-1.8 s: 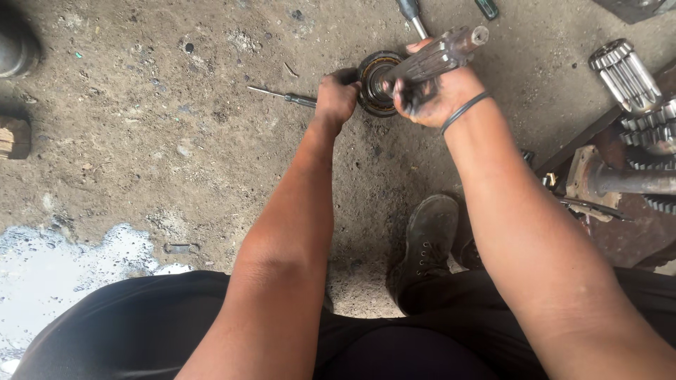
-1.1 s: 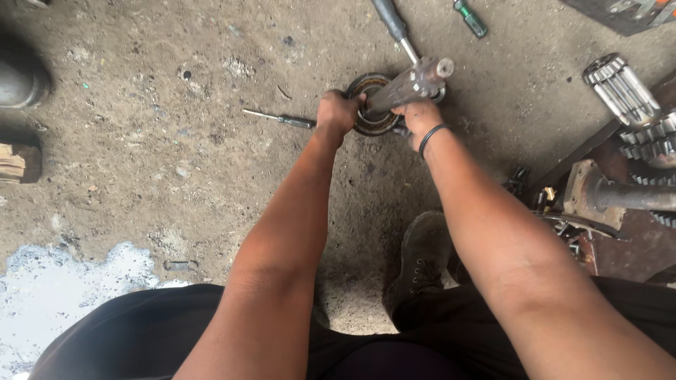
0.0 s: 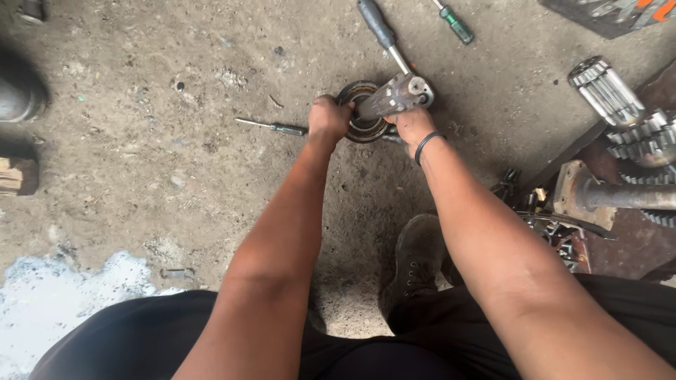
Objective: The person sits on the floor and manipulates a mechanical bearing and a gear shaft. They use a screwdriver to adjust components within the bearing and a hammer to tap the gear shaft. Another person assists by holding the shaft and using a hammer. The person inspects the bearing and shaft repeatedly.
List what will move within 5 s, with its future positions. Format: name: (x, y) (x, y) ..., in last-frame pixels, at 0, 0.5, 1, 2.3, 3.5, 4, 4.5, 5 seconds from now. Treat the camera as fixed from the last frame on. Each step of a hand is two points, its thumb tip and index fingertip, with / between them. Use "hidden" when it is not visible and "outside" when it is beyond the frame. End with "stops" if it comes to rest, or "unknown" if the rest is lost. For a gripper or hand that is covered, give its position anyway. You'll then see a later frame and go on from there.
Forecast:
cylindrical roller bearing: (364, 111) (393, 79) (438, 25) (473, 34) outside outside (394, 5) (395, 74)
thin dark metal spacer ring: hidden hidden hidden hidden (434, 15) (467, 13) hidden hidden
left hand: (355, 101)/(338, 106) (380, 69)/(367, 69) outside outside outside outside outside (290, 23)/(358, 29)
right hand: (387, 112)/(382, 107) (431, 75)/(432, 67) (505, 15)/(489, 10) outside/(388, 14) outside outside (593, 124)/(591, 118) (532, 250)/(530, 240)

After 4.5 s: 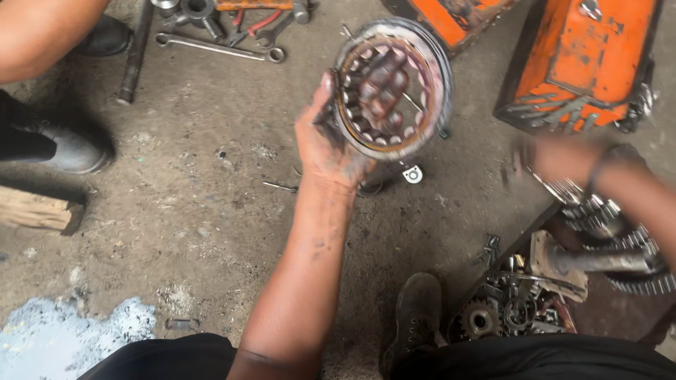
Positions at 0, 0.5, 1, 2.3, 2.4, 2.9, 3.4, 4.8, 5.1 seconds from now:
cylindrical roller bearing: (392, 90) (393, 129) (406, 128) (483, 118) (484, 118) (487, 118) (469, 110) (481, 124) (477, 113)
left hand: (325, 70)/(365, 55) (326, 98)/(370, 102) (337, 104)/(373, 75) (440, 102)/(448, 119) (437, 101)/(445, 122) (441, 113)/(440, 134) (405, 88)/(424, 92) (410, 85)/(463, 55) (409, 86)/(450, 63)
right hand: (549, 178)/(547, 174) (521, 292)/(519, 284) (510, 244)/(510, 223) (496, 129)/(483, 148) (494, 129)/(477, 141) (478, 148)/(475, 135) (464, 155)/(471, 149) (530, 192)/(525, 199) (517, 150)/(533, 135)

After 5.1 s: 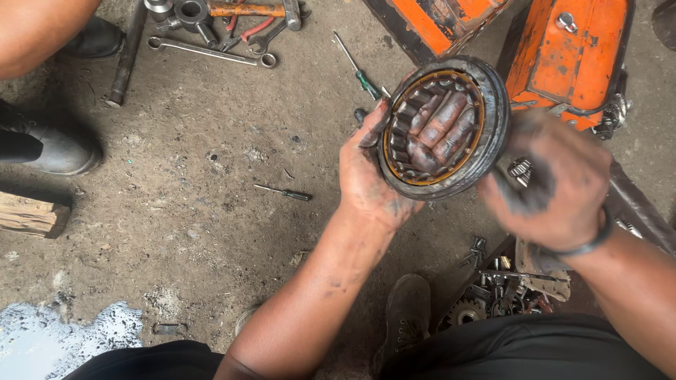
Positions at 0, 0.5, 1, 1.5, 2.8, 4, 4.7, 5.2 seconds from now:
cylindrical roller bearing: (444, 129) (469, 147) (466, 142) (445, 124) (444, 144) (428, 137) stops
left hand: (380, 104)/(417, 83) (401, 117)/(441, 113) (398, 126)/(431, 118) (375, 103)/(417, 89) (383, 109)/(433, 100) (396, 112)/(391, 87) (397, 115)/(391, 106) (388, 100)/(383, 104)
right hand: (479, 162)/(493, 148) (470, 111)/(507, 94) (428, 139)/(425, 129) (517, 157)/(477, 145) (449, 227)/(436, 192) (477, 148)/(478, 119) (450, 175)/(461, 117) (466, 151)/(468, 126)

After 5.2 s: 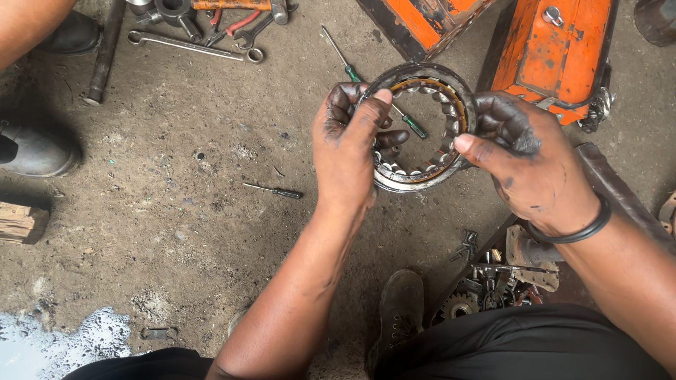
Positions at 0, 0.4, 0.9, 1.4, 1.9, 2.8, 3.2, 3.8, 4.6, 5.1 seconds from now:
cylindrical roller bearing: (418, 127) (418, 125) (415, 121) (415, 123) (412, 125) (416, 121) (424, 121) (436, 138) (423, 124) (418, 129)
left hand: (381, 91)/(376, 95) (378, 90)/(370, 110) (377, 97)/(382, 102) (382, 105)/(383, 107) (385, 107)/(383, 108) (385, 111)/(381, 99) (414, 133)/(403, 102) (424, 150)/(422, 120) (397, 111)/(396, 107) (387, 126)/(381, 119)
right hand: (461, 143)/(463, 118) (468, 138)/(470, 107) (466, 130)/(473, 109) (466, 127)/(468, 103) (459, 128)/(463, 101) (461, 130)/(463, 101) (461, 122)/(465, 95) (457, 125)/(451, 107) (454, 122)/(453, 119) (458, 120)/(462, 116)

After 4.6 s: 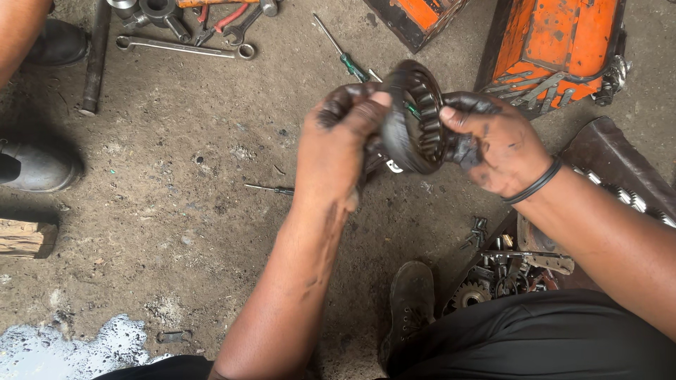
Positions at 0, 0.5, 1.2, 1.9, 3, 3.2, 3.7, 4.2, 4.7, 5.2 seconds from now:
cylindrical roller bearing: (413, 116) (409, 122) (403, 119) stops
left hand: (384, 105)/(383, 101) (377, 121)/(370, 114) (371, 113)/(367, 108) (369, 112)/(364, 105) stops
right hand: (445, 112)/(445, 109) (448, 109)/(453, 105) (446, 107)/(449, 105) (447, 105)/(446, 99) (451, 105)/(450, 99) stops

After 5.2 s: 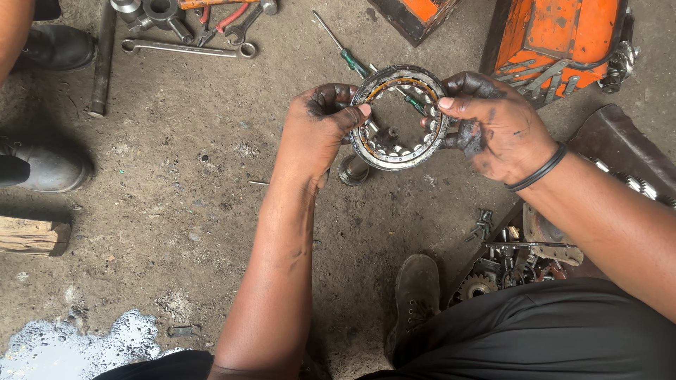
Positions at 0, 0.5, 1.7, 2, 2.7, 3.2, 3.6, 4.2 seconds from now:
cylindrical roller bearing: (399, 117) (403, 119) (443, 143) (442, 142) (453, 141) (459, 139) (454, 139) (493, 123)
left hand: (367, 110)/(364, 99) (375, 109)/(367, 102) (449, 145)/(424, 121) (450, 143)/(424, 121) (441, 133)/(436, 116) (440, 138)/(443, 105) (406, 116)/(400, 109) (376, 116)/(367, 111)
right hand: (448, 102)/(450, 87) (450, 102)/(448, 93) (454, 86)/(419, 112) (454, 85)/(423, 109) (458, 81)/(423, 117) (462, 83)/(428, 118) (468, 77)/(421, 126) (515, 78)/(474, 110)

